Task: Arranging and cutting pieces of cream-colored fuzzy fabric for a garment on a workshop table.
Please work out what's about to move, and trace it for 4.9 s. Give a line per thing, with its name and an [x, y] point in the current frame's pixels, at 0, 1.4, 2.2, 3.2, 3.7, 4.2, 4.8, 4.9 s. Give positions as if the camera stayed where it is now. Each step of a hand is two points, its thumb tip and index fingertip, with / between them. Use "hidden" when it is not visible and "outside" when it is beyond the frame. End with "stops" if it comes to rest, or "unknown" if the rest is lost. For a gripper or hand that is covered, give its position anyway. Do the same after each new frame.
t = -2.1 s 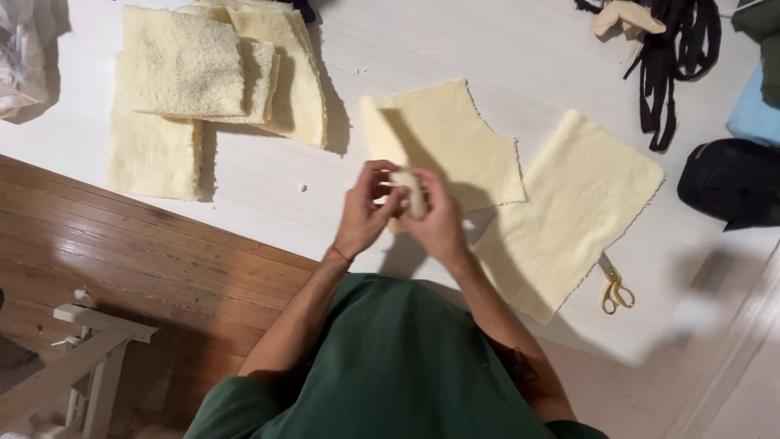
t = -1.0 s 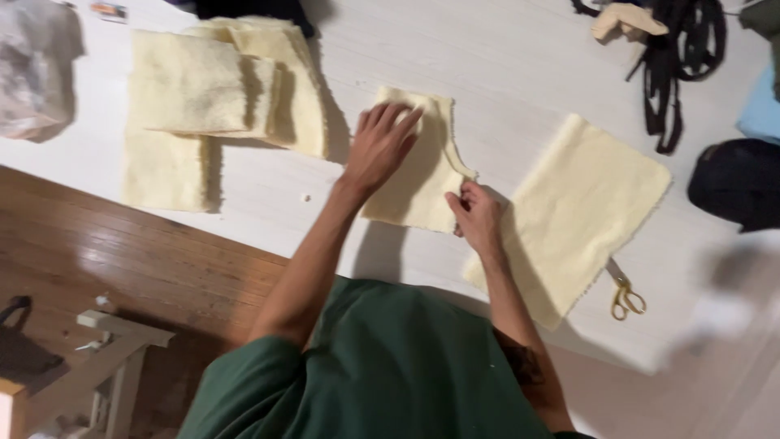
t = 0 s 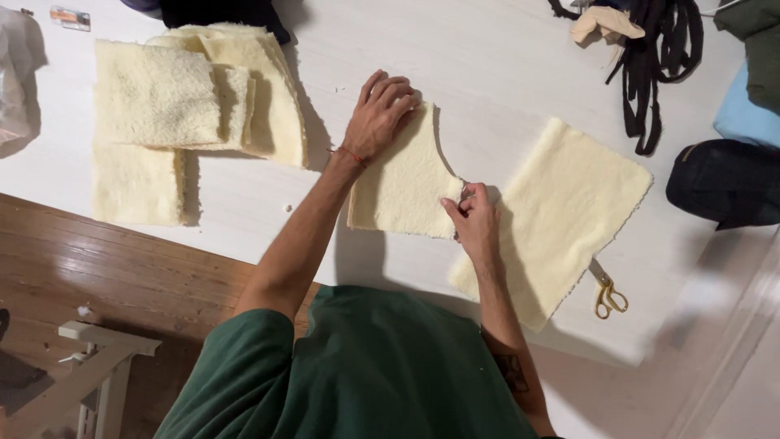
gold-handled scissors: [606, 289] [606, 289] [606, 289] [608, 322] [676, 352] [477, 196] [384, 262] [379, 258]
left hand: [415, 111]/[416, 95] [435, 228]/[437, 183] [417, 169]/[405, 108] [376, 186]/[394, 150] [414, 229]/[428, 194] [418, 243]/[426, 203] [333, 209]/[336, 209] [337, 210]/[341, 211]
right hand: [443, 201]/[461, 195] [444, 206]/[448, 183] [628, 293]/[639, 287] [593, 342]/[631, 337] [632, 338]/[655, 334] [462, 206]/[455, 200] [390, 267]/[396, 282] [380, 262]/[390, 278]

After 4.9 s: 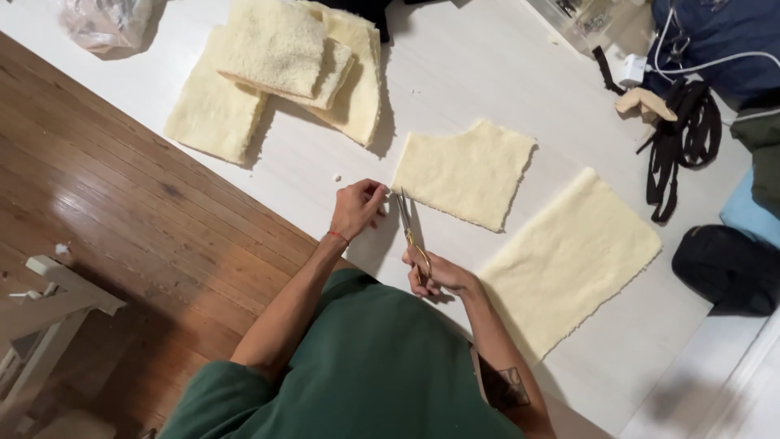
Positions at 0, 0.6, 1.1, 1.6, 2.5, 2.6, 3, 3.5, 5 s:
cream fleece piece with curved cutouts: [466, 173] [466, 171] [463, 168] [461, 169] [465, 172] [465, 172] [465, 172] [465, 172] [419, 178]
gold-handled scissors: [411, 240] [405, 225] [401, 212] [399, 211] [422, 235] [431, 236] [540, 246] [647, 340] [645, 338]
tiny cream fabric scrap: [336, 177] [336, 177] [336, 177] [336, 177] [336, 177] [336, 177] [337, 185] [453, 76] [478, 42]
left hand: [385, 188]/[385, 192] [390, 184]/[392, 189] [389, 185]/[390, 191] [387, 185]/[389, 192] [334, 184]/[327, 181] [335, 187]/[325, 177] [339, 191]/[339, 183] [454, 84]/[450, 85] [446, 231]/[448, 222]
right hand: [410, 245]/[410, 267] [398, 235]/[405, 252] [398, 228]/[406, 242] [396, 227]/[397, 236] [425, 255]/[425, 267] [434, 254]/[433, 267] [546, 268]/[521, 268] [616, 335]/[613, 345] [567, 259]/[574, 256]

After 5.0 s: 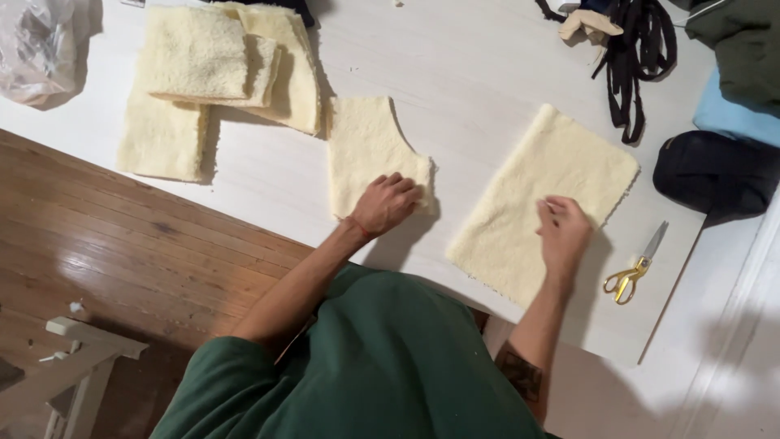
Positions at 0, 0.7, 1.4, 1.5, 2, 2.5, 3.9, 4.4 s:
cream fleece piece with curved cutouts: [374, 156] [352, 160] [342, 164] [335, 166] stops
rectangular cream fleece piece: [544, 205] [547, 205] [508, 182] [503, 184] [497, 180] [506, 180] stops
left hand: [415, 203]/[415, 193] [378, 219]/[379, 207] [284, 195]/[286, 191] [274, 196]/[273, 188] [264, 191]/[261, 185] [334, 209]/[328, 196] [450, 254]/[455, 243] [453, 256]/[449, 243]
right hand: [540, 203]/[547, 198] [554, 264]/[563, 268] [380, 167]/[389, 159] [392, 166]/[394, 154] [512, 194]/[546, 177] [456, 252]/[468, 244] [461, 258]/[465, 257] [457, 268]/[463, 257]

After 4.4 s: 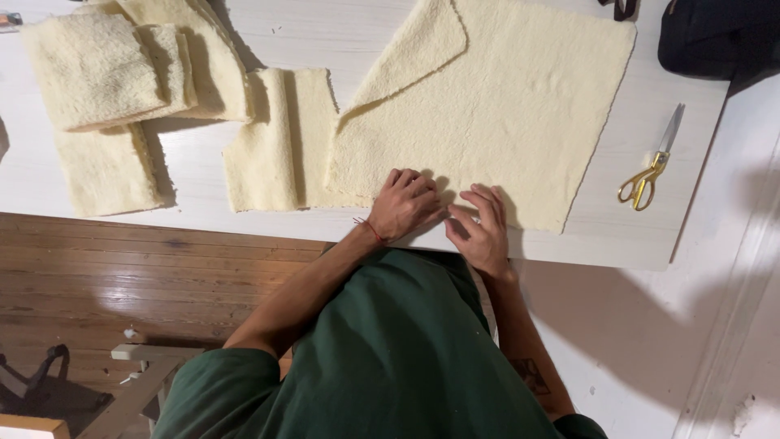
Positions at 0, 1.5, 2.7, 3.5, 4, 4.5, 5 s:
cream fleece piece with curved cutouts: [286, 143] [286, 143] [251, 196] [436, 149] [471, 143] [466, 147] [463, 147]
left hand: [441, 210]/[433, 197] [268, 165]/[222, 147] [183, 210]/[175, 209] [361, 103]/[360, 86] [393, 142]/[382, 122] [371, 126]/[373, 116] [364, 71]/[362, 33]
right hand: [449, 221]/[452, 209] [385, 186]/[388, 173] [320, 248]/[311, 243] [566, 198]/[567, 189] [527, 218]/[522, 202] [496, 225]/[511, 203] [533, 128]/[551, 111]

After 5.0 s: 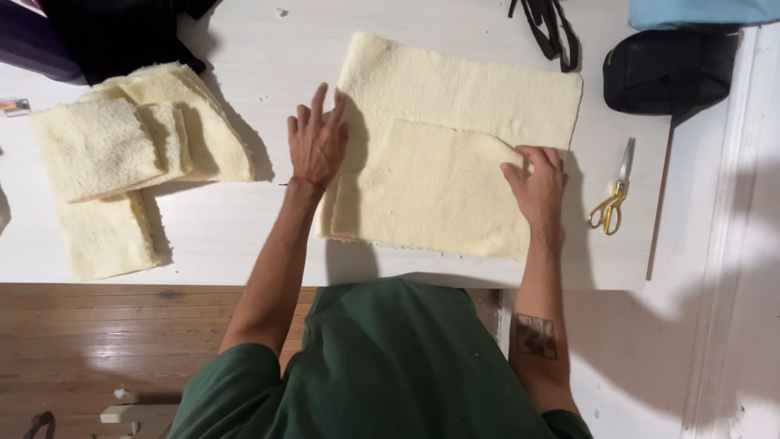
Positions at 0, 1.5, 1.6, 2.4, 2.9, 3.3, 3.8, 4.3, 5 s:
cream fleece piece with curved cutouts: [441, 189] [443, 188] [442, 190] [434, 191] [430, 184] [430, 184] [430, 184] [434, 193] [498, 173]
left hand: [344, 127]/[340, 96] [354, 236]/[355, 226] [348, 237]/[350, 226] [374, 143]/[379, 128] [366, 132]/[385, 121] [367, 123]/[386, 120] [348, 224]/[348, 209] [341, 231]/[347, 219] [362, 117]/[373, 110]
right hand: [502, 168]/[516, 152] [516, 236]/[532, 227] [520, 235]/[536, 227] [505, 195]/[508, 177] [474, 196]/[474, 178] [474, 203]/[474, 186] [510, 253]/[515, 230] [517, 255]/[513, 242] [624, 182]/[627, 170]

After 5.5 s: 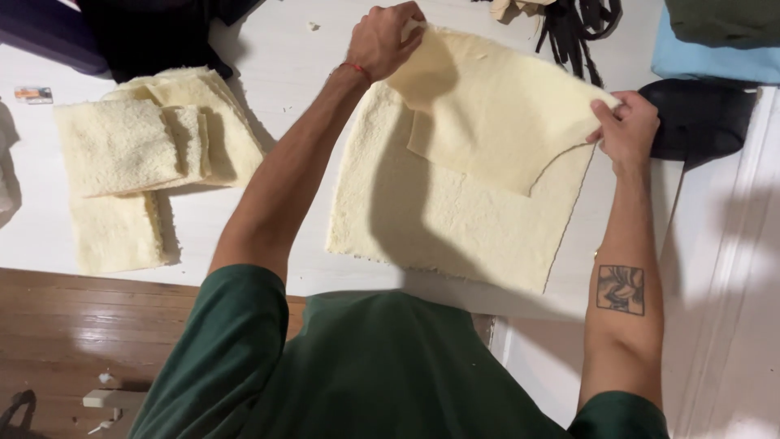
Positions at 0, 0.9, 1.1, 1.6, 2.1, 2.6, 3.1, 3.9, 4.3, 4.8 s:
left hand: [420, 31]/[420, 22] [405, 134]/[394, 138] [421, 138]/[411, 137] [413, 142]/[401, 141] [410, 137]/[399, 140] [438, 161]/[445, 138] [461, 210]/[469, 157] [447, 178]/[439, 119] [400, 157]/[395, 130] [411, 157]/[412, 131]
right hand: [593, 103]/[601, 102] [541, 161]/[549, 171] [527, 164]/[537, 171] [528, 164]/[542, 166] [531, 163]/[545, 168] [504, 178]/[524, 168] [459, 201]/[478, 163] [498, 191]/[524, 158] [524, 195]/[543, 176] [532, 185]/[554, 163]

